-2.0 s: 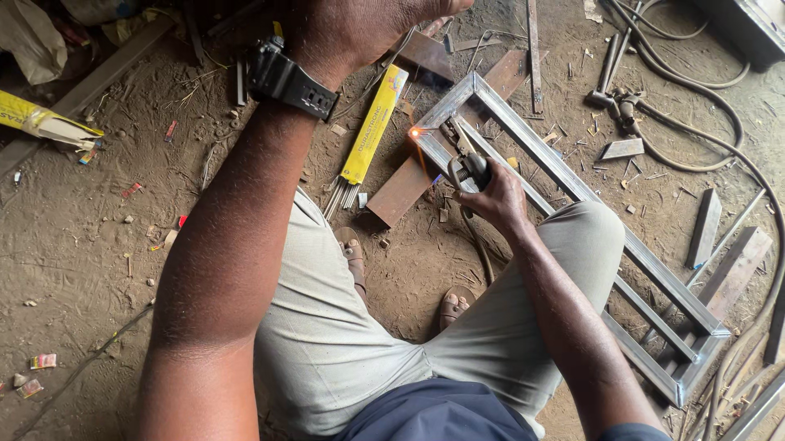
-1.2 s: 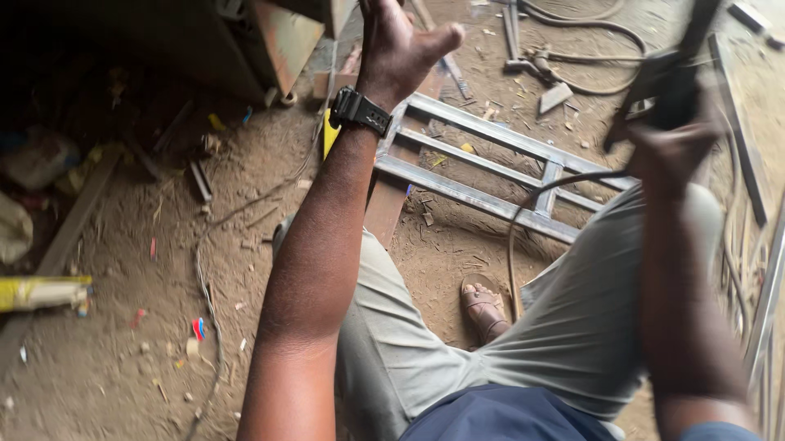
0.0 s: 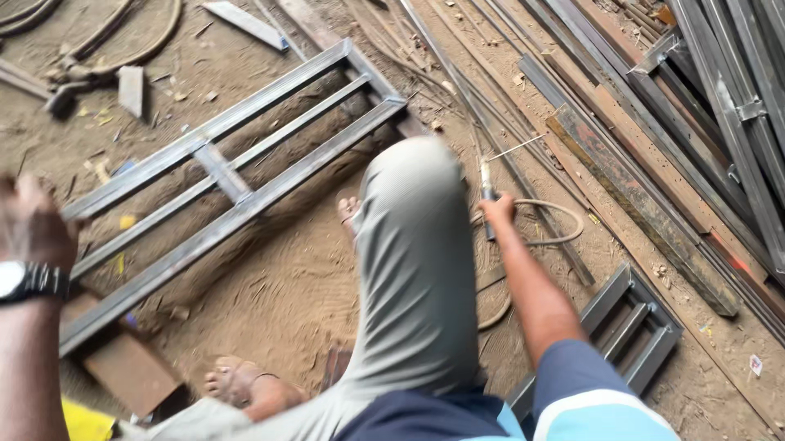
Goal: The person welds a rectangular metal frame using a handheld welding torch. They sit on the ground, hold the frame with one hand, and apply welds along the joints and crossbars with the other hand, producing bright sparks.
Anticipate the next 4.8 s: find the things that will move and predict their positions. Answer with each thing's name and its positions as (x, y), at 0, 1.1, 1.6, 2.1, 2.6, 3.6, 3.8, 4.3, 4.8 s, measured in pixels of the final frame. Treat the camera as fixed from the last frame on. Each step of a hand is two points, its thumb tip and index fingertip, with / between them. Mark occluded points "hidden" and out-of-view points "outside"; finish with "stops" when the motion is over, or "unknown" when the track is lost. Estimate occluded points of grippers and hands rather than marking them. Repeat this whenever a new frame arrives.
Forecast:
rectangular steel frame with crossbars: (223, 173) (218, 168) (210, 158) (177, 126) (167, 115) (161, 114) stops
welding electrode holder with cable: (488, 196) (452, 160) (452, 160) (452, 160) (467, 188) outside outside outside outside
left hand: (100, 210)/(39, 192) (190, 239)/(187, 225) (182, 240)/(177, 223) (63, 143)/(53, 141) (47, 128)/(15, 102) (44, 134)/(16, 97) (43, 126)/(15, 91) (37, 133)/(19, 102) (74, 152)/(18, 102)
right hand: (475, 197)/(489, 188) (338, 156)/(316, 136) (320, 131)/(312, 127) (296, 112)/(277, 82) (465, 228)/(486, 215) outside outside (392, 11)/outside (390, 11)/outside

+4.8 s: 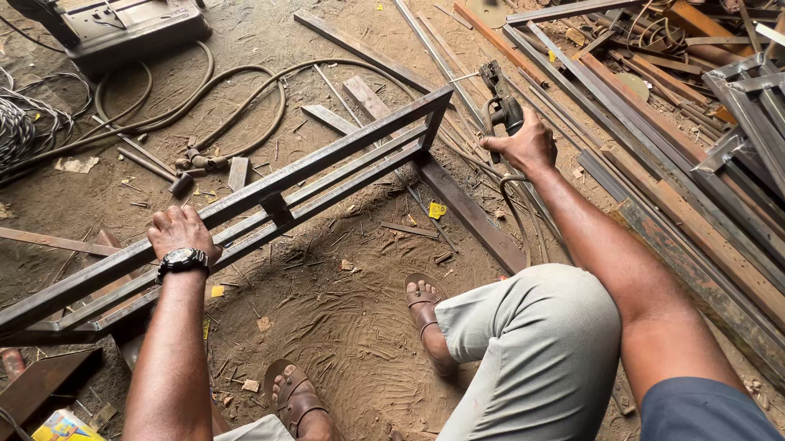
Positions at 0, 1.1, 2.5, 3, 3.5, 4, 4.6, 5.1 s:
welding electrode holder with cable: (502, 105) (504, 103) (505, 106) (504, 106) (505, 107) (505, 107) (506, 137) (437, 196)
left hand: (212, 243)/(181, 203) (217, 247)/(181, 206) (218, 248)/(182, 206) (219, 248)/(181, 205) (213, 245)/(180, 204) (222, 248)/(180, 205) (213, 249)/(180, 205) (236, 256)/(182, 204)
right hand: (483, 136)/(520, 110) (483, 138)/(516, 110) (484, 136)/(521, 116) (483, 143)/(518, 115) (483, 138)/(521, 114) (484, 144)/(514, 122) (505, 170)/(538, 144) (436, 217)/(459, 205)

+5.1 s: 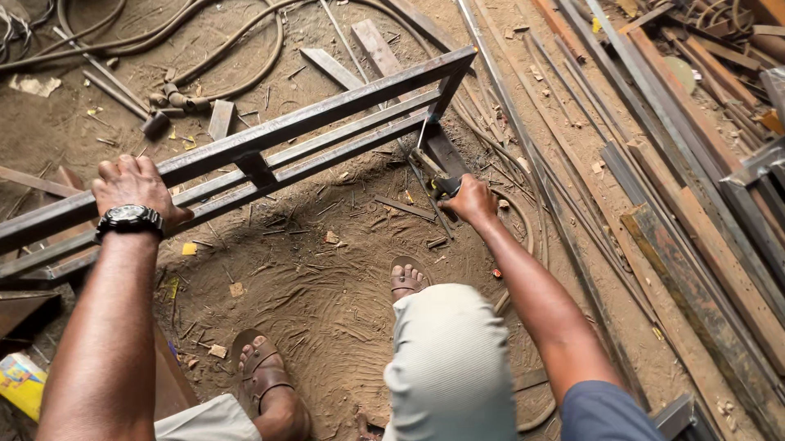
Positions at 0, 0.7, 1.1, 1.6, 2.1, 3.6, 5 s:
rectangular steel frame with crossbars: (256, 170) (257, 169) (257, 170) (256, 168) (256, 169) (256, 171) (192, 208)
welding electrode holder with cable: (439, 180) (433, 168) (432, 166) (431, 166) (431, 166) (431, 166) hidden
left hand: (201, 220)/(139, 154) (196, 219)/(141, 162) (197, 219)/(140, 164) (199, 219)/(139, 160) (200, 219)/(139, 159) (202, 222)/(137, 162) (113, 222)/(50, 167)
right hand: (435, 200)/(462, 189) (423, 190)/(454, 178) (422, 191)/(453, 178) (418, 190)/(450, 180) stops

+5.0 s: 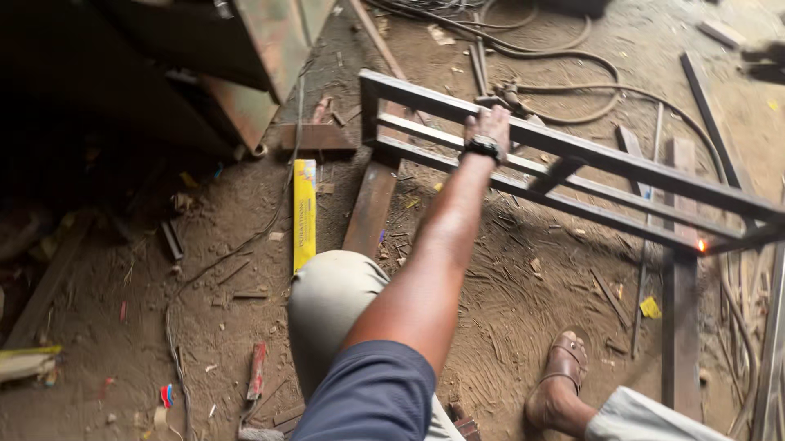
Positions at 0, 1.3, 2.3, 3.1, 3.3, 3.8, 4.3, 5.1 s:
rectangular steel frame with crossbars: (554, 175) (529, 145) stops
left hand: (504, 148)/(512, 96) (479, 121)/(483, 81) (474, 122)/(478, 83) (476, 126)/(481, 88) (475, 126)/(480, 87) (476, 127)/(482, 90) (478, 130)/(485, 94) (479, 134)/(486, 100)

